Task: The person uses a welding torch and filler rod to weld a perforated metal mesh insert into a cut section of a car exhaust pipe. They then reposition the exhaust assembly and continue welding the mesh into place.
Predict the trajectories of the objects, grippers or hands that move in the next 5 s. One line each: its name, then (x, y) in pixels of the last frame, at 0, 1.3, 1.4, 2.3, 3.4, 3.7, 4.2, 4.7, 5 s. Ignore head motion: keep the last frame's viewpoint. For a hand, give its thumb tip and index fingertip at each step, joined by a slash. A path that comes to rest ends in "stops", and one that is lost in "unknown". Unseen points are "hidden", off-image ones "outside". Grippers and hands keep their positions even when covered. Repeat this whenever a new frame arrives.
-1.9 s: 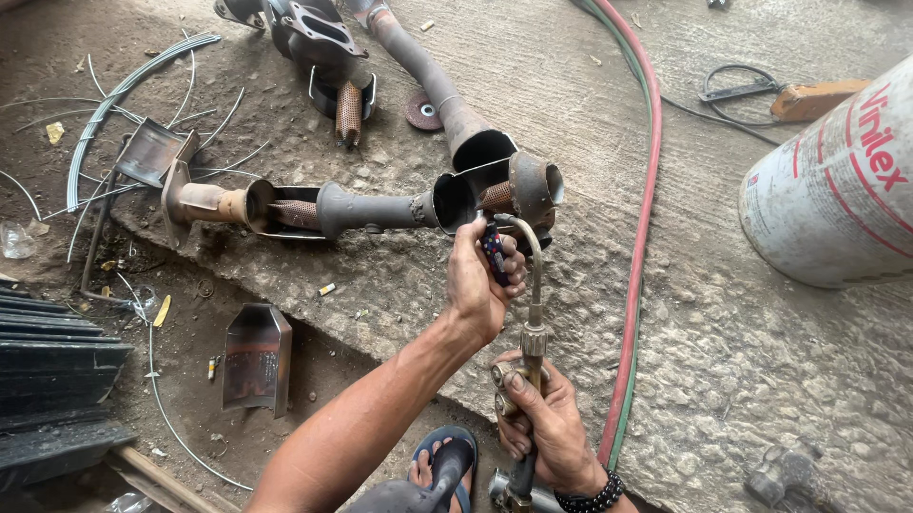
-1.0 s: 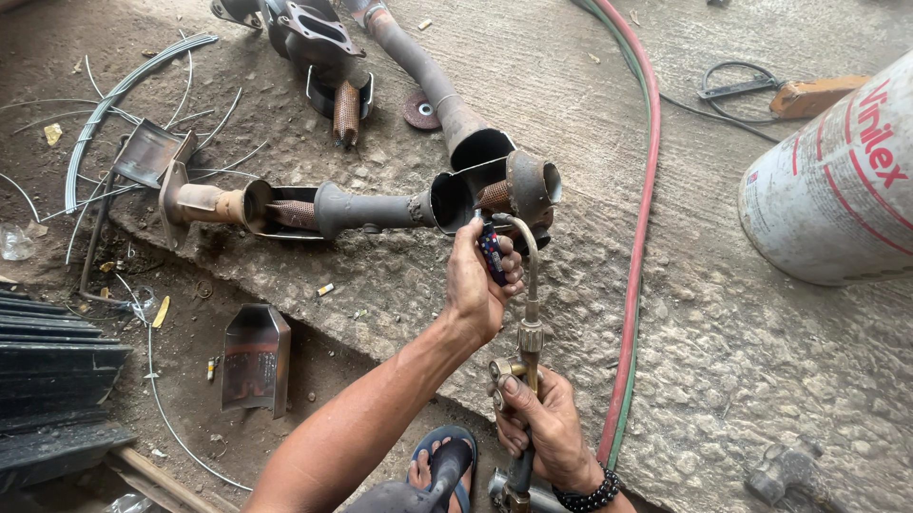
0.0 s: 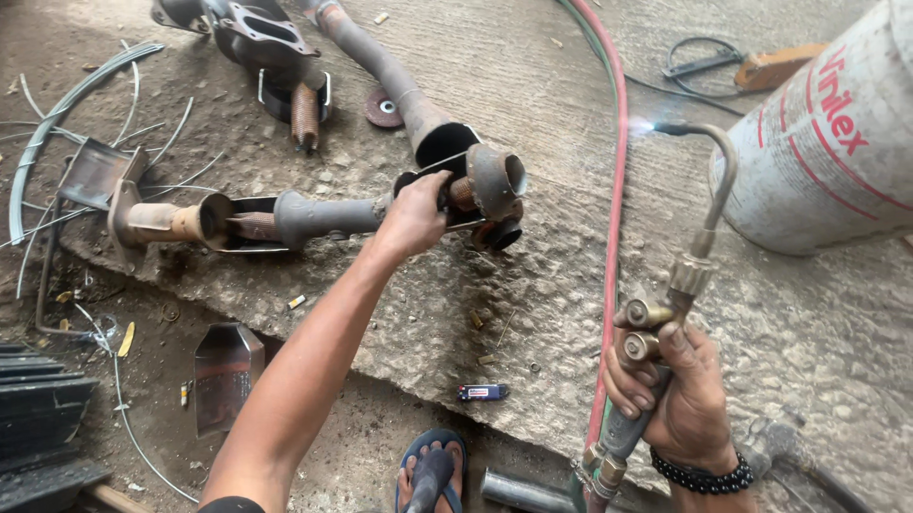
gas welding torch: (678, 304) (634, 299) (629, 297) (585, 307) (570, 311) stops
right hand: (665, 334)/(628, 324) (620, 316)/(594, 335) (614, 318)/(589, 338) (571, 327)/(552, 345) (556, 327)/(543, 352) stops

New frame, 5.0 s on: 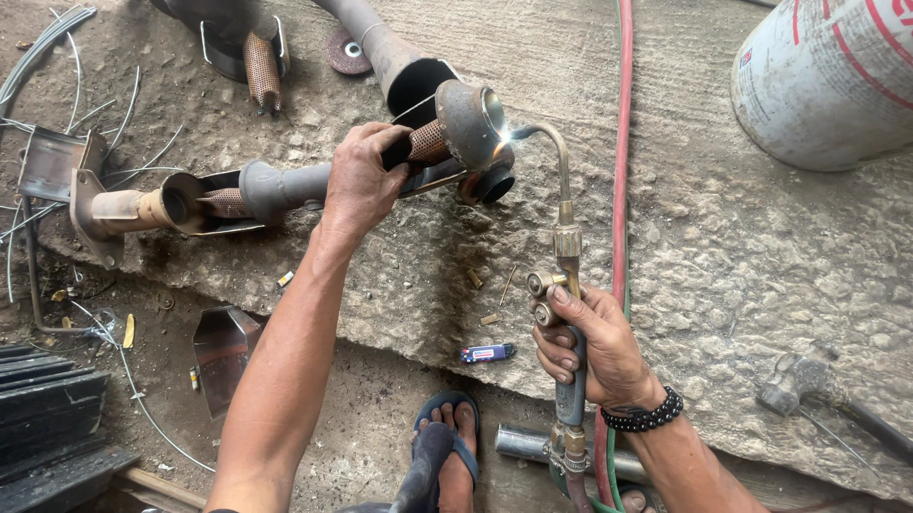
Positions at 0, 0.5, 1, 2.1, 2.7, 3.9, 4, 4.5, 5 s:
right hand: (554, 289)/(542, 315) (556, 289)/(536, 291) (557, 290)/(536, 281) (559, 295)/(539, 286) (556, 291)/(544, 315) (562, 289)/(551, 317) (563, 290)/(552, 318) (562, 290)/(550, 316) (563, 290)/(547, 309)

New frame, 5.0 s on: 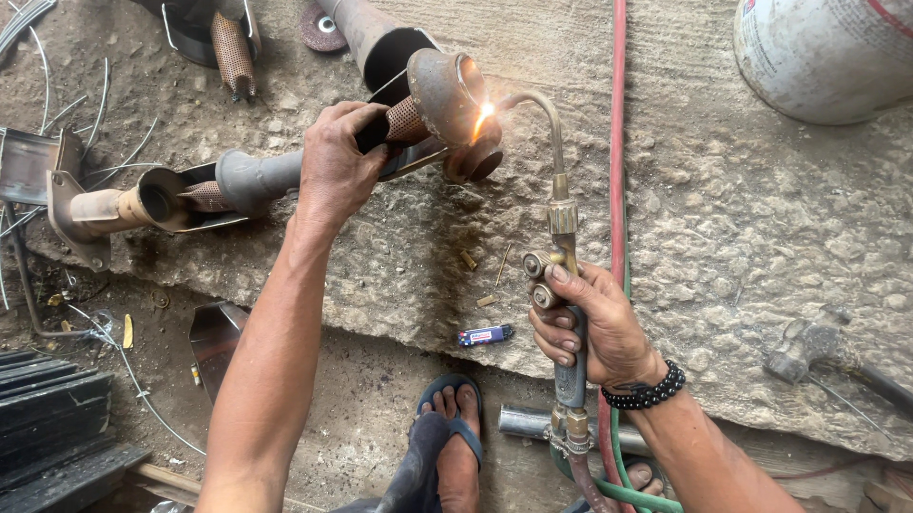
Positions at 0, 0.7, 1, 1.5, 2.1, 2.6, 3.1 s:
gas welding torch: (564, 249) (563, 247) (564, 247) (605, 213) (553, 201) (549, 201) (543, 207)
left hand: (386, 148)/(390, 111) (386, 147)/(390, 111) (385, 146)/(389, 111) (382, 147)/(385, 108) (383, 149)/(383, 108) (368, 149)/(367, 110) (394, 227)/(394, 210)
right hand: (550, 271)/(534, 292) (549, 268)/(538, 293) (551, 269)/(535, 289) (595, 226)/(578, 212) (555, 207)/(526, 214) (548, 211)/(520, 225) (542, 217)/(514, 238)

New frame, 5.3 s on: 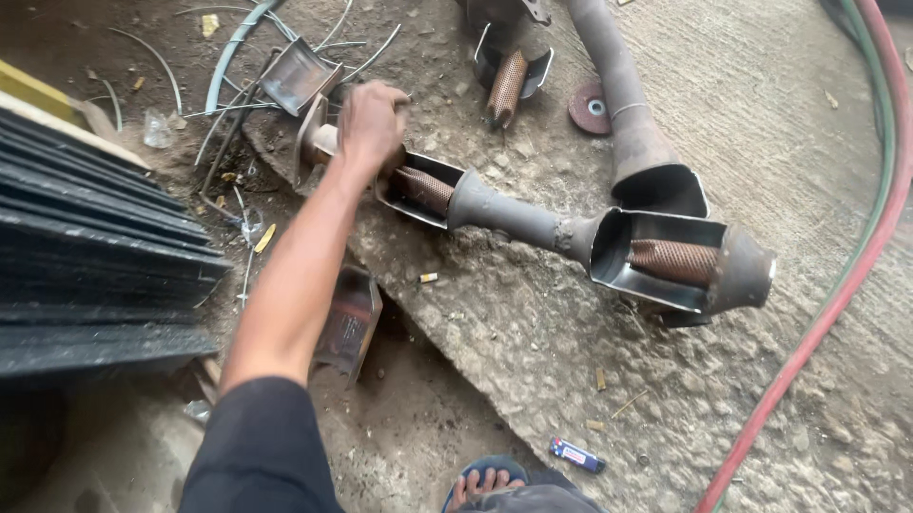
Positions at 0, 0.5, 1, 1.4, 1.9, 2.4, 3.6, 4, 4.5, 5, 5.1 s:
gas welding torch: hidden outside outside (901, 410) (876, 397) (848, 402) stops
thin metal filler rod: hidden (412, 96) (513, 133) (736, 214) (803, 230) (849, 242) (849, 237) (863, 240) (855, 240) (856, 241) (863, 242)
left hand: (396, 118)/(413, 107) (400, 87)/(402, 90) outside (738, 240)/(730, 209) (805, 251)/(798, 215) (857, 242)/(873, 226) (856, 246)/(871, 237) (868, 247)/(885, 238) (860, 248)/(876, 239) (859, 248)/(878, 242) (866, 248)/(883, 244)
right hand: (502, 493)/(497, 481) outside outside/(898, 458) (863, 449)/(858, 449) (887, 415)/(852, 438) (860, 416)/(824, 439) (852, 417)/(819, 444) (856, 416)/(833, 445) (851, 418)/(821, 444) (858, 417)/(837, 452) (857, 418)/(833, 449)

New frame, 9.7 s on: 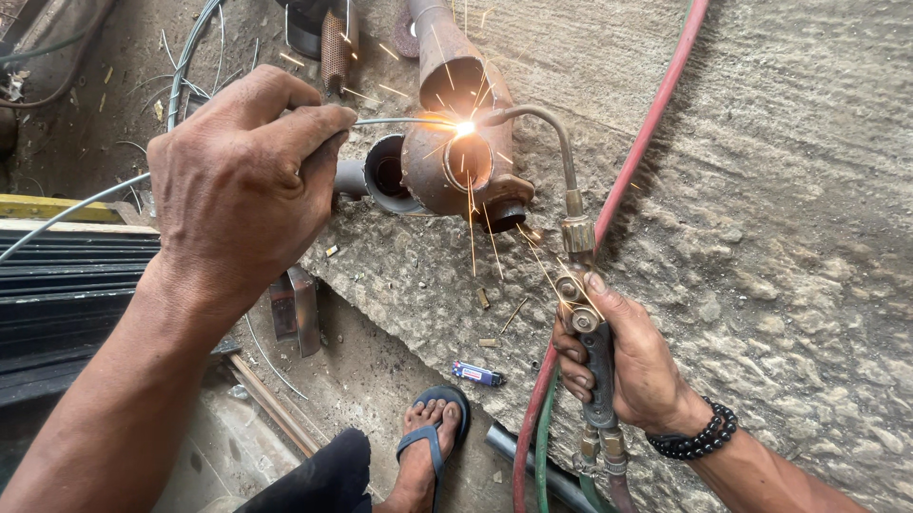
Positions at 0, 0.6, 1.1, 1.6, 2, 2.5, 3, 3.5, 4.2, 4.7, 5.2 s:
gas welding torch: (581, 272) (581, 272) (579, 271) (605, 276) (627, 301) (593, 306) stops
thin metal filler rod: (290, 135) (291, 136) (289, 137) (256, 140) (245, 213) (257, 242) (264, 244) (269, 243) (271, 240) (276, 240) (279, 241)
left hand: (338, 127)/(350, 115) (339, 128)/(350, 118) (339, 128)/(350, 119) (301, 125)/(311, 103) (279, 195)/(286, 184) (293, 217)/(297, 209) (291, 221)/(300, 214) (295, 224)/(305, 218) (301, 218)/(304, 216) stops
right hand: (592, 279)/(564, 320) (595, 278)/(564, 325) (592, 279)/(562, 323) (619, 290)/(588, 329) (645, 312)/(605, 347) (594, 325)/(588, 363) (591, 321)/(594, 357) (589, 319)/(591, 355) (588, 317)/(592, 359) (591, 318)/(590, 352) (592, 318)/(587, 350)

